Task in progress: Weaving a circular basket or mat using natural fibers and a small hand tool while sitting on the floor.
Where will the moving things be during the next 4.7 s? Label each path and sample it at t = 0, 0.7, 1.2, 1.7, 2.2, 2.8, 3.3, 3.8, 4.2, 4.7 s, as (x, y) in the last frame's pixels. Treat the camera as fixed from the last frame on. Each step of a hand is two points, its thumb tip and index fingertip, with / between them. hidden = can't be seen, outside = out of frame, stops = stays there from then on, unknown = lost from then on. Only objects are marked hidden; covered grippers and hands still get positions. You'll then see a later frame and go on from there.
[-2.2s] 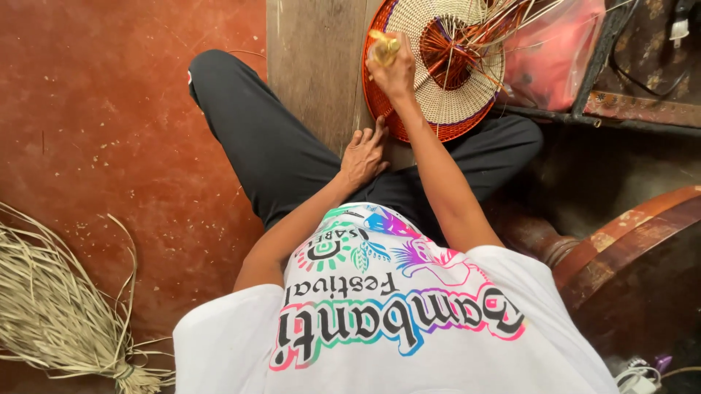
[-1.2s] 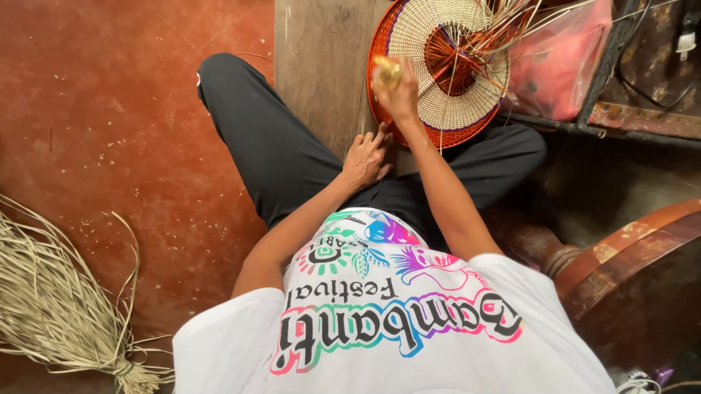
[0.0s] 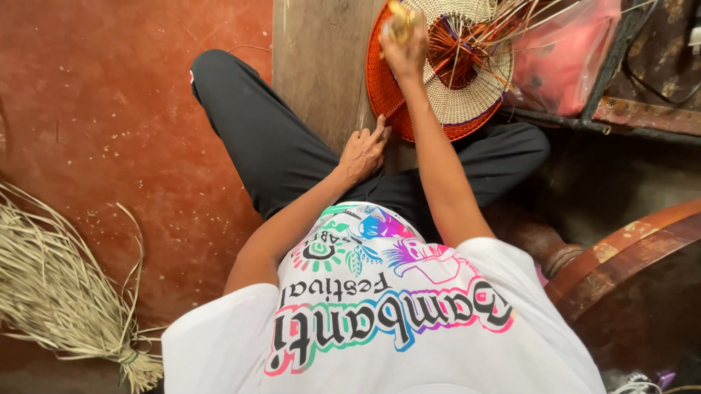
small glass bottle with gold top: (400, 26) (405, 67) (412, 70) (417, 69) (416, 73) (395, 97) (399, 66) (404, 37) (390, 89) (389, 99)
right hand: (385, 34)/(397, 19) (389, 64)/(397, 52) (399, 63)/(409, 55) (406, 66)/(419, 55) (402, 71)/(416, 58) (387, 84)/(393, 79) (387, 66)/(393, 55) (390, 43)/(402, 25) (377, 97)/(388, 75) (376, 101)/(383, 81)

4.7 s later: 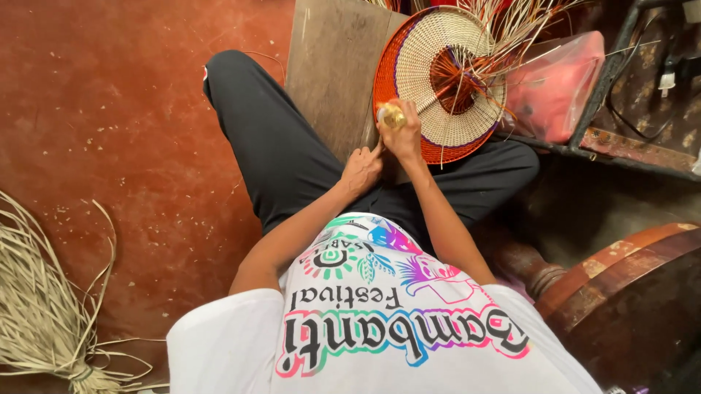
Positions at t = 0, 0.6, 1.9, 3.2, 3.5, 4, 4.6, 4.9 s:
small glass bottle with gold top: (392, 116) (393, 104) (404, 70) (406, 110) (419, 66) (417, 85) (406, 97) (402, 101)
round orange and cream woven mat: (439, 85) (440, 88) (436, 103) (436, 98) stops
right hand: (380, 117)/(388, 100) (380, 107)/(392, 90) (388, 81)/(400, 60) (394, 106)/(407, 95) (406, 71)/(422, 62) (404, 82)/(417, 74) (391, 97)/(403, 85) (389, 101)/(400, 88)

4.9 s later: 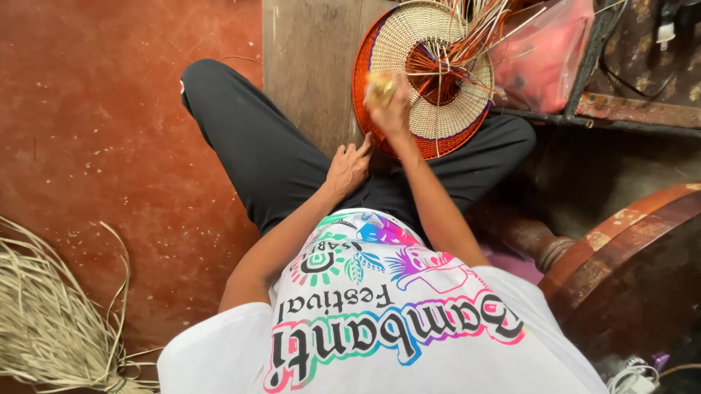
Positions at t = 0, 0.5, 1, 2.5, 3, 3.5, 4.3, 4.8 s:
small glass bottle with gold top: (381, 89) (386, 41) (387, 56) (385, 95) (382, 64) (373, 76) (370, 66) (370, 81)
round orange and cream woven mat: (423, 81) (422, 86) (419, 85) (416, 88) (419, 95) (414, 86) stops
right hand: (368, 90)/(377, 75) (369, 49)/(380, 34) (375, 61)/(383, 52) (370, 97)/(380, 82) (367, 70)/(377, 54) (361, 85)/(370, 65) (355, 79)/(366, 52) (357, 88)/(367, 65)

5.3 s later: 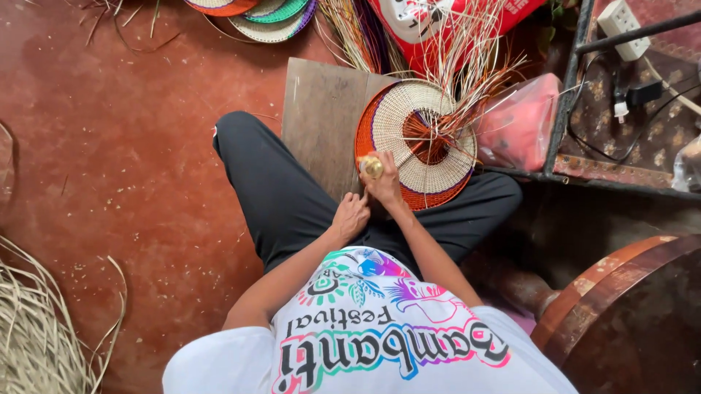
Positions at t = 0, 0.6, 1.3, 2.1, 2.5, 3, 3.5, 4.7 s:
small glass bottle with gold top: (372, 167) (372, 175) (371, 180) (377, 177) (383, 126) (384, 123) (381, 151) (386, 144)
round orange and cream woven mat: (415, 146) (415, 151) (416, 152) (418, 151) (421, 155) (419, 156) (418, 154) (414, 163)
right hand: (358, 172)/(368, 154) (360, 172)/(370, 160) (361, 181)/(367, 168) (364, 183)/(371, 166) (366, 138)/(377, 122) (369, 127)/(381, 116) (369, 147)/(384, 135) (374, 148)/(385, 137)

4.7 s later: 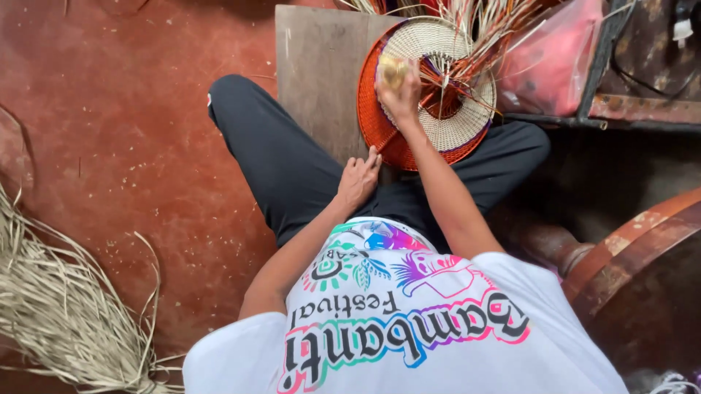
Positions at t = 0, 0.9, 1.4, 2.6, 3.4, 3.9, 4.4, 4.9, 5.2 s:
small glass bottle with gold top: (392, 74) (402, 106) (403, 97) (372, 97) (370, 82) (391, 129) (375, 121) (380, 79) (378, 88)
left hand: (374, 169)/(376, 151) (368, 167)/(373, 149) (367, 165)/(371, 147) (371, 165)/(374, 145) (367, 152)/(371, 148) (380, 160)/(380, 159) (382, 167)/(382, 167) stops
right hand: (379, 82)/(390, 66) (386, 103)/(400, 90) (389, 99)/(405, 82) (364, 99)/(367, 86) (360, 90)/(364, 70) (375, 137)/(386, 116) (363, 123)/(369, 105) (365, 88)/(374, 70) (369, 93)/(374, 77)

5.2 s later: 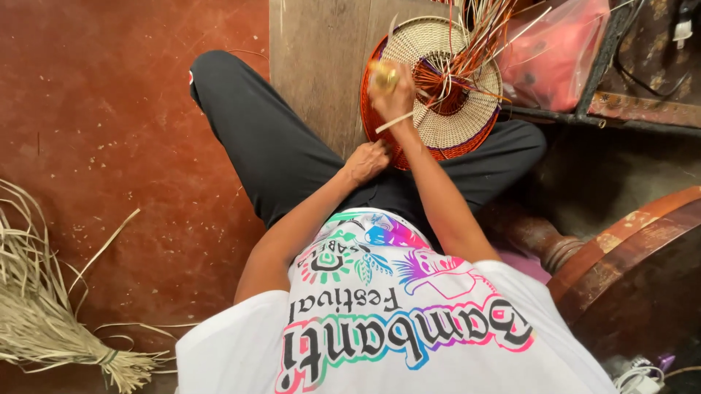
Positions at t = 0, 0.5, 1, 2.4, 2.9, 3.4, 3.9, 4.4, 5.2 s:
small glass bottle with gold top: (384, 78) (393, 101) (395, 115) (400, 94) (390, 105) (389, 66) (376, 54) (369, 76) (371, 102)
round orange and cream woven mat: (432, 93) (429, 91) (427, 86) (425, 85) (423, 83) (424, 89) (423, 88) stops
left hand: (384, 158)/(382, 159) (383, 154)/(381, 159) (382, 155)/(379, 157) (380, 151)/(379, 152) (380, 150)/(377, 153) (379, 152)/(377, 155) (377, 154)/(375, 157) (375, 153)/(374, 156) (371, 151)/(370, 153)
right hand: (374, 82)/(381, 66) (375, 101)/(384, 87) (382, 115)/(393, 98) (385, 92)/(398, 76) (379, 100)/(382, 90) (376, 61)/(383, 53) (364, 62)/(374, 42) (362, 76)/(366, 63) (361, 100)/(367, 87)

